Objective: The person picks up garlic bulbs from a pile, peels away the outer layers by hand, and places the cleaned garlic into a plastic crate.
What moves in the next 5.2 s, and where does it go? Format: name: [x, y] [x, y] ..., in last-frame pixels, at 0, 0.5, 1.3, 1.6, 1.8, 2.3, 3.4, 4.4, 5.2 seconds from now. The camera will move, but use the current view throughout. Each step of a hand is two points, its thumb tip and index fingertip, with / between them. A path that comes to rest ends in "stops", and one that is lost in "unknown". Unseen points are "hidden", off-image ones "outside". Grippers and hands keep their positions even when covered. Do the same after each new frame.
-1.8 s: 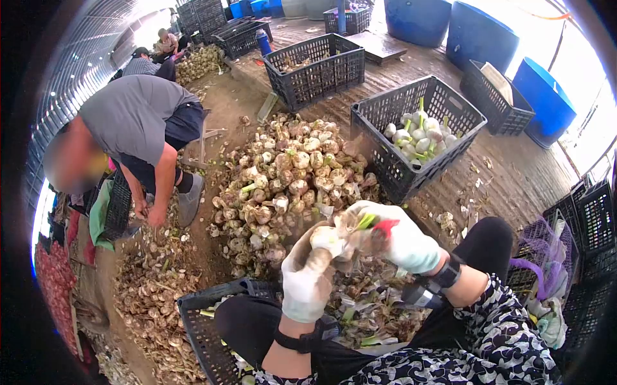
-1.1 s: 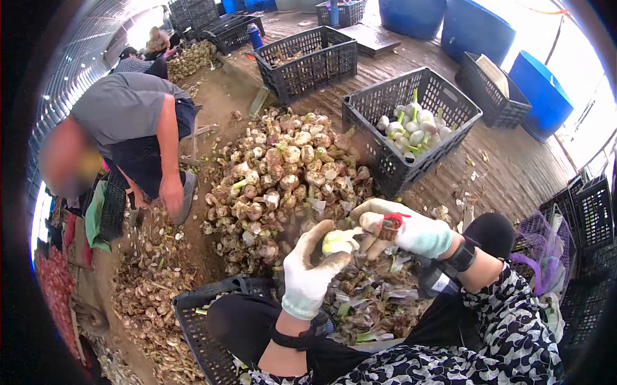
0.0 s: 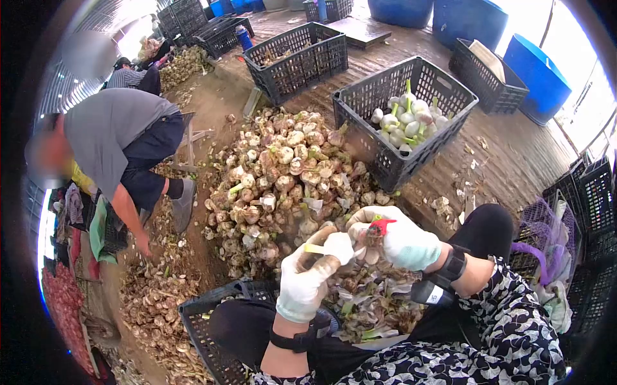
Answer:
small red-handled knife: [378, 229] [365, 268] [363, 250] [339, 273] [331, 278] [347, 252] [335, 310] [234, 249] [260, 204]
garlic bulb: [337, 248] [298, 263] [300, 263] [300, 260] [293, 270] [301, 269] [315, 259] hidden hidden
left hand: [340, 258]/[333, 231] [279, 246]/[285, 226] [285, 253]/[287, 227] [282, 253]/[284, 232] [276, 249]/[283, 236] [262, 241]/[288, 247] [276, 237]/[288, 246] [259, 246]/[215, 233] [257, 232]/[237, 225]
right hand: [354, 230]/[351, 240] [360, 258]/[355, 251] [344, 254]/[338, 242] [316, 271]/[306, 246] [311, 276]/[298, 249] [315, 252]/[316, 251] [320, 304]/[315, 301] [208, 257]/[208, 244] [258, 183]/[244, 194]

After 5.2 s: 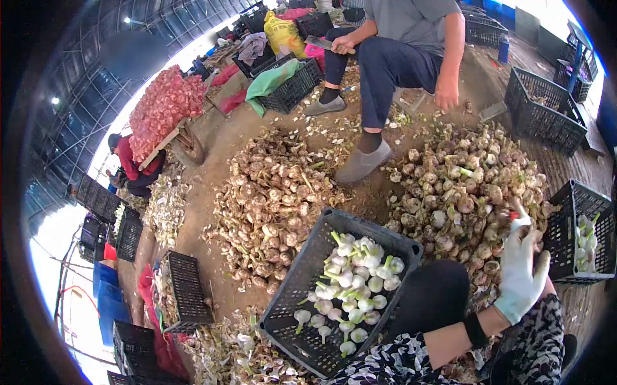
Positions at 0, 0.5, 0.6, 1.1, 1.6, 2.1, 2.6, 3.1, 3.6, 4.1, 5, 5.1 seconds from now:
small red-handled knife: [513, 216] [566, 286] [563, 296] [559, 302] [564, 300] [564, 300] [554, 304] [563, 302] [526, 323] [564, 299] [548, 310] [549, 304]
garlic bulb: hidden [554, 266] [558, 271] [540, 270] [550, 286] [548, 288] [545, 286] [549, 291] [542, 285] [538, 299] stops
left hand: [540, 248]/[533, 229] [529, 268]/[534, 263] [528, 264]/[531, 262] [534, 255]/[540, 264] [542, 298]/[550, 270] [543, 297]/[552, 266] [549, 287]/[543, 271] [550, 299]/[546, 279] [543, 297]/[546, 268] [539, 312]/[544, 281] [534, 307]/[536, 276] [536, 308]/[538, 279]
right hand: [527, 203]/[508, 196] [564, 275]/[564, 248] [560, 282]/[571, 248] [558, 287]/[553, 274] [566, 284]/[558, 283] [560, 293]/[555, 290] [552, 294]/[554, 288] [561, 294]/[559, 288] [527, 321]/[529, 305] [559, 293]/[550, 296] [549, 301]/[544, 302] [548, 299]/[544, 300]

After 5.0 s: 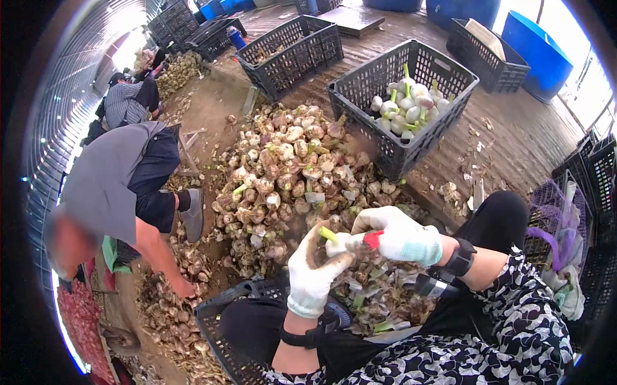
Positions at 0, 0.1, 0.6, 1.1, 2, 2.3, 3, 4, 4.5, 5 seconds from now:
small red-handled knife: [370, 240] [371, 229] [352, 257] [362, 254] [351, 255] [352, 261] [365, 235] [341, 262] [342, 230] [257, 230]
garlic bulb: [338, 244] [341, 247] [316, 246] [305, 252] [317, 270] [316, 267] [311, 277] [306, 270] [300, 263] [199, 293]
left hand: [346, 256]/[325, 226] [346, 258]/[328, 227] [304, 240]/[305, 221] [298, 256]/[293, 231] [300, 254]/[289, 227] [301, 254]/[285, 225] [296, 254]/[293, 222] [286, 246]/[291, 230] [300, 249]/[281, 234] [270, 247]/[211, 236]
right hand: [354, 239]/[357, 238] [358, 232]/[360, 233] [332, 258]/[336, 240] [334, 262]/[336, 244] [325, 259]/[324, 254] [329, 258]/[336, 263] [350, 236]/[349, 231] [321, 249]/[317, 247] [316, 245]/[308, 244] [279, 229]/[274, 217]

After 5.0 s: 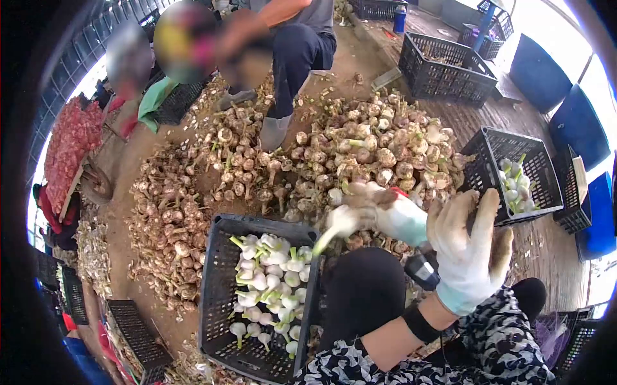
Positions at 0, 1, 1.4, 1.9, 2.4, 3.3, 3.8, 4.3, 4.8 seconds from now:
small red-handled knife: [391, 195] [490, 248] [505, 246] [506, 254] [514, 254] [490, 269] [493, 259] [528, 264] [478, 288]
garlic bulb: hidden [466, 223] [481, 237] [480, 243] [477, 232] [474, 244] [474, 241] [490, 254] [472, 262]
left hand: [507, 231]/[493, 191] [451, 217]/[462, 210] [478, 255]/[477, 218] [478, 261]/[477, 225] [478, 249]/[468, 216] [471, 238]/[465, 224] [479, 250]/[470, 224] [489, 248]/[479, 234] [483, 276]/[477, 242]
right hand: [420, 211]/[417, 196] [478, 234]/[472, 210] [496, 231]/[490, 230] [497, 239]/[489, 236] [506, 244]/[493, 224] [486, 262]/[486, 239] [484, 251]/[477, 245] [511, 270]/[500, 259] [478, 277]/[474, 264]

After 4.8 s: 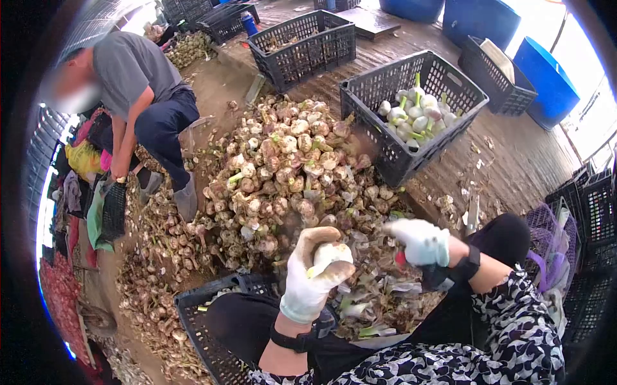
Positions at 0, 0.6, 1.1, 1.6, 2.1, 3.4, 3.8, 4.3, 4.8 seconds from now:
small red-handled knife: [401, 258] [387, 259] [384, 221] [363, 243] [363, 263] [351, 279] [365, 256] [391, 228] [384, 224]
garlic bulb: [333, 260] [348, 255] [313, 258] [318, 263] [322, 264] [322, 262] [308, 257] [210, 324] hidden
left hand: [354, 269]/[335, 233] [367, 269]/[344, 236] [276, 235]/[296, 239] [283, 233]/[304, 238] [300, 232]/[323, 233] [297, 233]/[315, 234] [277, 232]/[290, 233] [154, 343]/[148, 322] [304, 243]/[337, 235]
right hand: [392, 248]/[384, 235] [368, 249]/[370, 237] [379, 250]/[378, 244] [335, 238]/[334, 244] [342, 263]/[330, 239] [347, 269]/[339, 257] [357, 250]/[352, 233] [395, 227]/[397, 225] [374, 233]/[358, 229]

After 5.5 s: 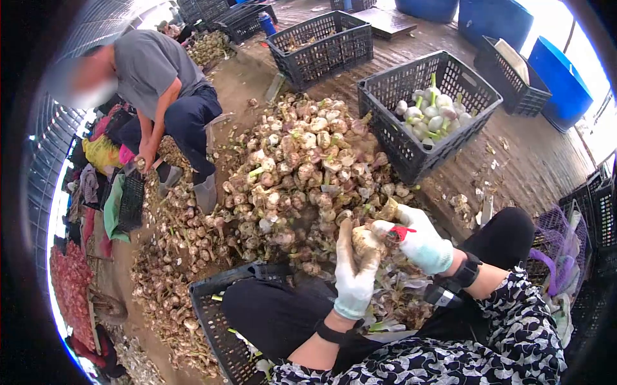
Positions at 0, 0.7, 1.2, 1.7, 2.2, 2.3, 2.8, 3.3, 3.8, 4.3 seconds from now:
small red-handled knife: [396, 235] [399, 246] [411, 244] [405, 246] [436, 216] [424, 234] [449, 191] [433, 218] [387, 257] [403, 231]
garlic bulb: [367, 242] [362, 248] [373, 242] [369, 246] [375, 247] [363, 249] [372, 262] [342, 248] [354, 254] [336, 262]
left hand: [376, 249]/[349, 222] [329, 239]/[355, 225] [368, 249]/[346, 224] [390, 257]/[356, 224] [368, 263]/[373, 230] [363, 254]/[367, 229] [352, 284]/[371, 235] [331, 252]/[336, 223] [341, 239]/[341, 226] [298, 240]/[318, 231]
right hand: [377, 226]/[372, 217] [391, 237]/[379, 232] [392, 241]/[388, 235] [386, 238]/[383, 231] [409, 218]/[401, 216] [397, 235]/[390, 233] [438, 182]/[422, 185] [421, 222]/[418, 215] [370, 257]/[373, 243] [377, 241]/[382, 240]

